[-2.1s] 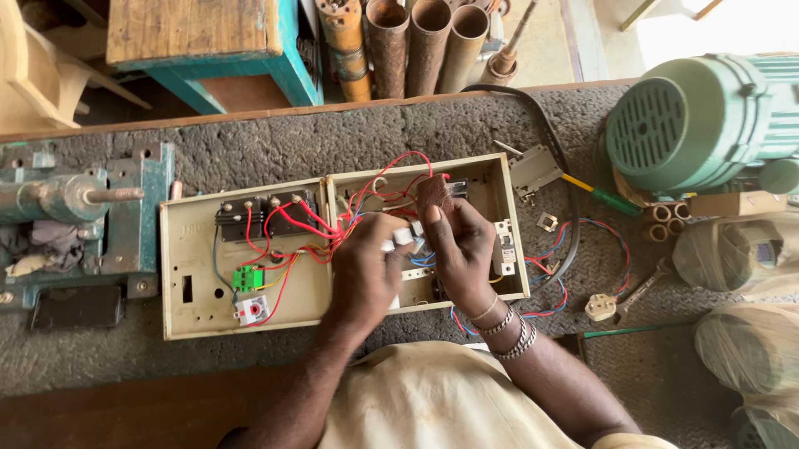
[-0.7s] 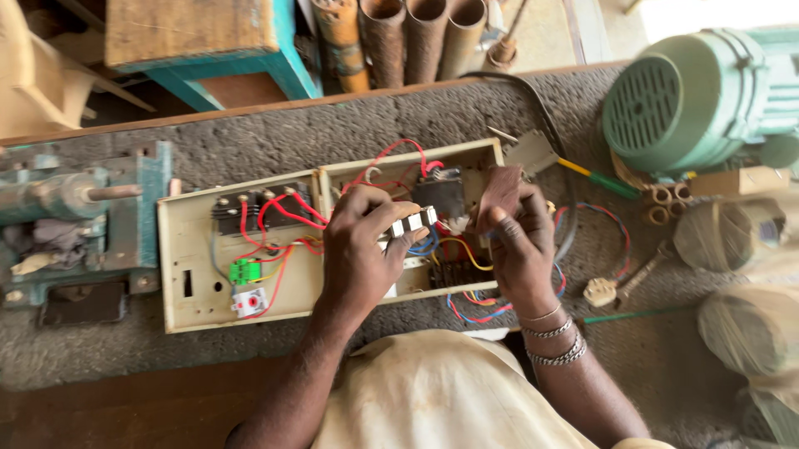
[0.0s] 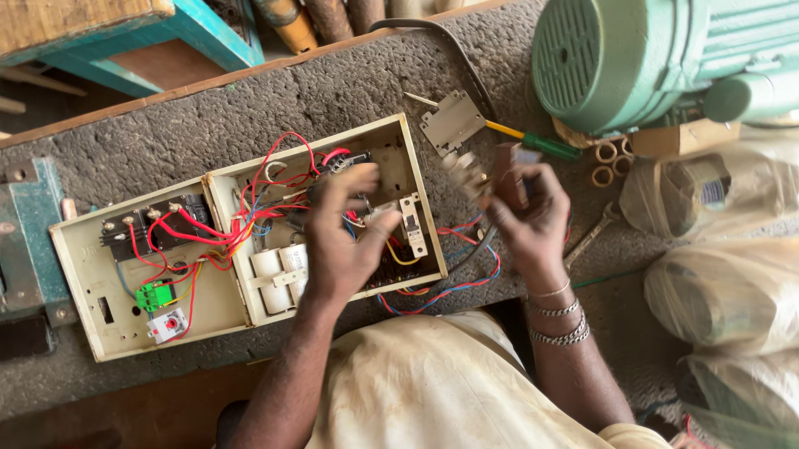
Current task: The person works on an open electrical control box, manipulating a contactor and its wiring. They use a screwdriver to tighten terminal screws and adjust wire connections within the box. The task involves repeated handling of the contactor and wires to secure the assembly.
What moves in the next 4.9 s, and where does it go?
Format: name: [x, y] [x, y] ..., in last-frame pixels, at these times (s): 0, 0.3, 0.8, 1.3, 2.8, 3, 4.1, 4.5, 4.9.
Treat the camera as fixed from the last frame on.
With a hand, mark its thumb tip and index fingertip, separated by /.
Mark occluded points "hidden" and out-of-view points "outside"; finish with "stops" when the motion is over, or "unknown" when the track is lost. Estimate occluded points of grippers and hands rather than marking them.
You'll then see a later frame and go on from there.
brown and grey sandpaper piece: [509, 175] [497, 155] [495, 146] [471, 143] hidden hidden [364, 214] [343, 210] [326, 206]
small white contact carrier: [467, 177] [472, 162] [460, 178] stops
black contactor with red wires: [350, 175] [348, 184] [353, 185] [340, 199] [338, 197] [337, 201] [333, 192] [322, 197] [330, 204]
left hand: [392, 213]/[369, 172] [366, 202]/[286, 172] [375, 187]/[325, 158] [336, 220]/[305, 169] [335, 227]/[302, 169] [332, 228]/[302, 172] [324, 216]/[306, 190] [298, 235]/[290, 203] [301, 230]/[294, 198]
right hand: [483, 198]/[507, 179] [492, 175]/[504, 157] [478, 177]/[493, 153] [462, 154]/[473, 153] [374, 257]/[335, 191] [372, 236]/[343, 199] [370, 211]/[371, 198] [311, 237]/[298, 203] [291, 268]/[309, 203]

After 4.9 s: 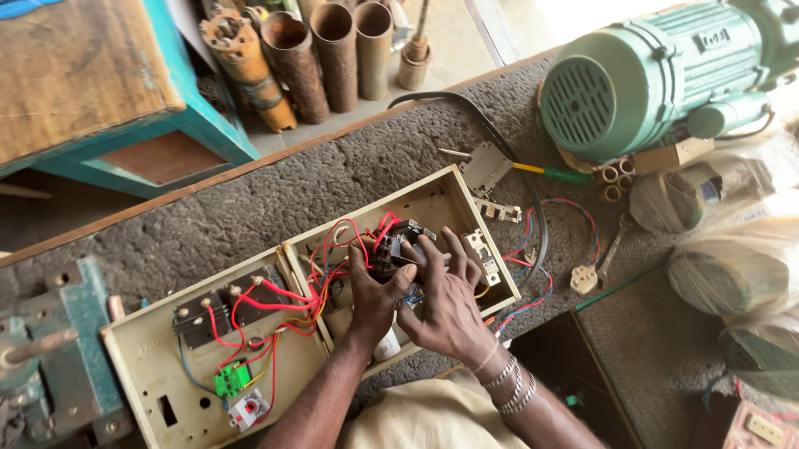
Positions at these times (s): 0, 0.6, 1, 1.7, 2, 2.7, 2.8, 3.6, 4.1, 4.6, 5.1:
brown and grey sandpaper piece: [443, 241] [400, 240] hidden hidden hidden hidden [398, 249] [538, 209] [552, 216] [567, 224] [567, 224]
green and yellow screwdriver: [543, 171] [543, 171] [543, 171] [543, 171] [543, 171] [543, 171] [543, 171] [543, 171] [566, 165] [565, 155] [548, 138]
right hand: [407, 305]/[418, 240] [416, 262]/[415, 243] [437, 245]/[438, 233] [419, 268]/[405, 245] [411, 275]/[399, 255] [417, 260]/[401, 248] [412, 265]/[401, 251] [529, 227]/[537, 194] [507, 158]/[501, 157] [521, 167]/[511, 147] [559, 153]/[554, 116]

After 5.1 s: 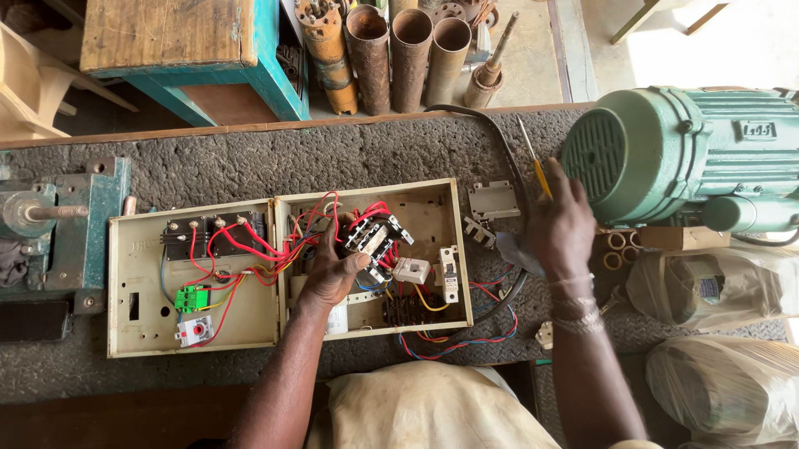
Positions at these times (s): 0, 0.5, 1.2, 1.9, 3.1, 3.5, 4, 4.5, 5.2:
green and yellow screwdriver: [544, 185] [410, 286] [508, 231] [495, 219] [480, 249] [484, 244] [477, 254] [480, 252] [486, 240]
right hand: [547, 200]/[552, 164] [431, 315]/[413, 279] [471, 238]/[457, 233] [439, 224]/[441, 221] [422, 242]/[424, 236] [420, 241]/[422, 236] [418, 244]/[418, 238] [420, 246]/[417, 240] [424, 241]/[427, 236]

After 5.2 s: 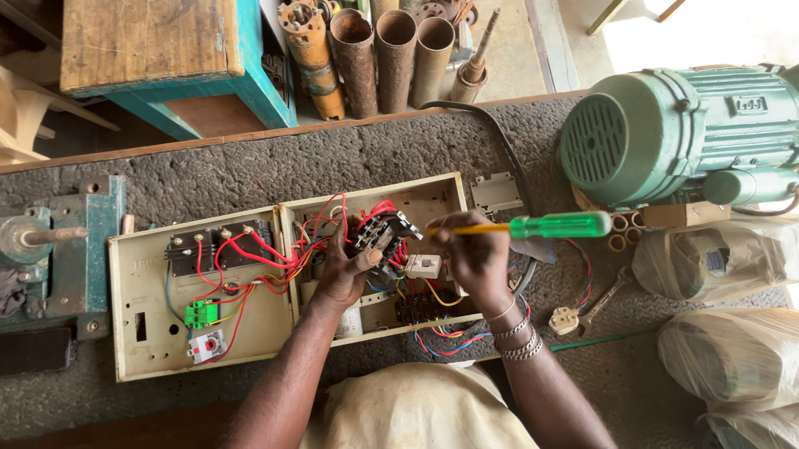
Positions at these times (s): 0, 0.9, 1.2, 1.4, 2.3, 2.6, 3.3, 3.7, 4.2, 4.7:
green and yellow screwdriver: [502, 227] [502, 198] [497, 207] [506, 197] [506, 208] [504, 215] [517, 208] [514, 216] [521, 213] [522, 214]
right hand: [440, 233]/[443, 228] [442, 226]/[447, 221] [438, 233]/[443, 224] [443, 225]/[447, 219] [446, 237]/[452, 234] [444, 239]/[450, 234] [449, 233]/[455, 231] [452, 239]/[457, 236] [453, 234]/[458, 231] [455, 232]/[460, 227]

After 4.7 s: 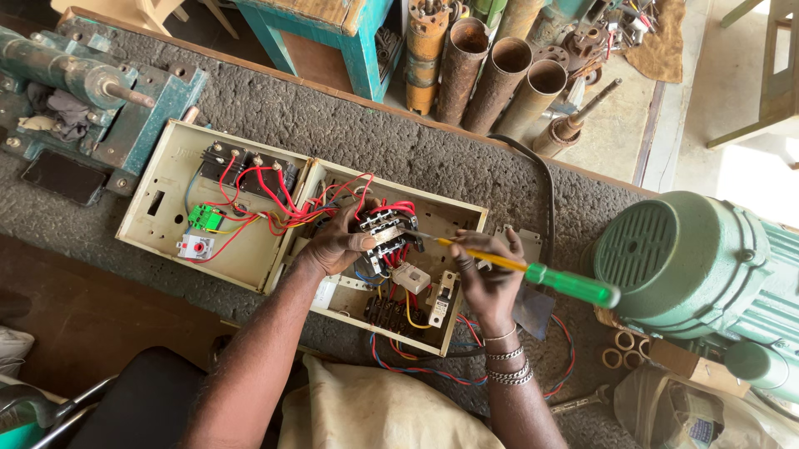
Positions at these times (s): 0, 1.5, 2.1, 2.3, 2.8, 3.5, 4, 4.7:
green and yellow screwdriver: [517, 266] [495, 286] [501, 276] [506, 273] [504, 263] [503, 262] [508, 260] [517, 258]
right hand: [445, 251]/[452, 249] [432, 261]/[435, 261] [432, 257]/[439, 253] [434, 256]/[442, 251] [437, 249]/[446, 246] [442, 244]/[451, 240] stops

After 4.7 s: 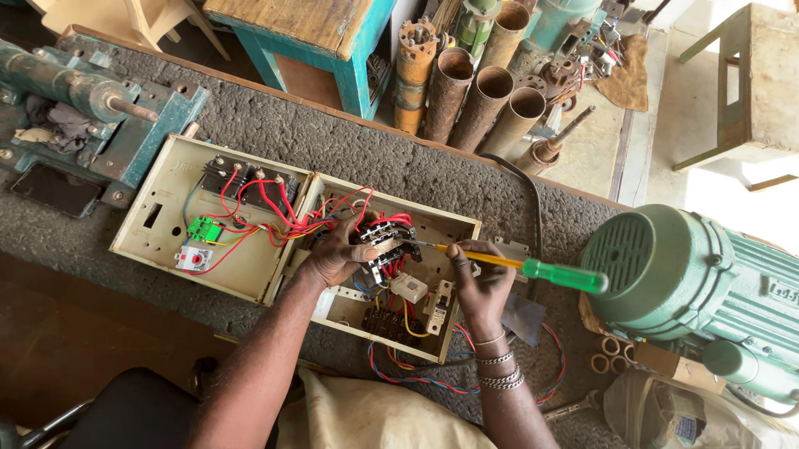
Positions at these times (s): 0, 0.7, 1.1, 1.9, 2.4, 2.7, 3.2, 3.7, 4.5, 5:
green and yellow screwdriver: [513, 264] [501, 261] [511, 270] [441, 325] [386, 351] [383, 359] [511, 274] [494, 263] [502, 262] [508, 261]
right hand: [444, 251]/[451, 251] [443, 250]/[449, 248] [444, 254]/[452, 252] [416, 289]/[412, 278] [390, 321]/[383, 296] [382, 328]/[375, 305] [454, 257]/[457, 257] [440, 257]/[446, 256] stops

